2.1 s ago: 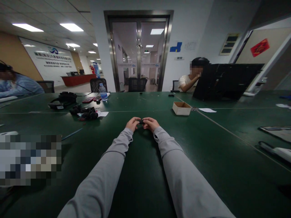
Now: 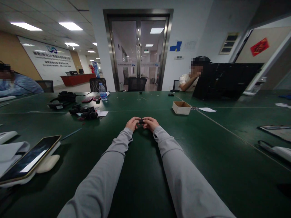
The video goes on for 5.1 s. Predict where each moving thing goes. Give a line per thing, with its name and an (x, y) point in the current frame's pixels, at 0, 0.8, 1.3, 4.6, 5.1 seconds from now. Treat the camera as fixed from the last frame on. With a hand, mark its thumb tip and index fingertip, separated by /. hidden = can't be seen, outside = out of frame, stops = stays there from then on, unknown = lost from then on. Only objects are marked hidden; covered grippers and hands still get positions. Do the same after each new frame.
small black knob with metal end: hidden hidden hidden (154, 128) (142, 124)
right hand: (143, 121)/(143, 119) (143, 121)/(143, 119) (143, 121)/(143, 119) (152, 132)/(152, 130) (140, 127)/(140, 126)

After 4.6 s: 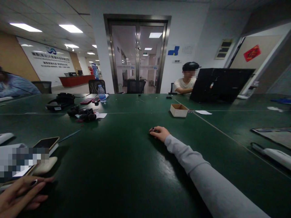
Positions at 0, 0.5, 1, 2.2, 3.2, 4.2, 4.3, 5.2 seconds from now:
small black knob with metal end: (152, 130) (140, 126) (142, 128) (141, 123) (140, 124) (140, 124) (140, 125) (138, 121)
right hand: (150, 133)/(150, 132) (138, 129)/(139, 128) (139, 131)/(140, 128) (143, 123)/(142, 120) (142, 125)/(142, 120) (141, 123)/(141, 122) (141, 123)/(141, 122) (140, 119)/(140, 119)

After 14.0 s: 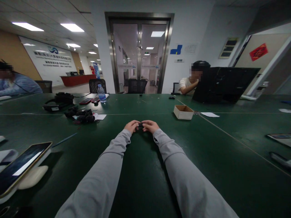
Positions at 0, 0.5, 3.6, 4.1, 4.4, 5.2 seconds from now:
small black knob with metal end: (14, 213) (14, 213) (131, 132) (135, 129) (137, 127) (143, 125)
left hand: (138, 124)/(140, 123) (138, 123)/(139, 123) (133, 136)/(134, 132) (135, 130)/(135, 127) (136, 129)/(137, 125) (143, 124)/(140, 124)

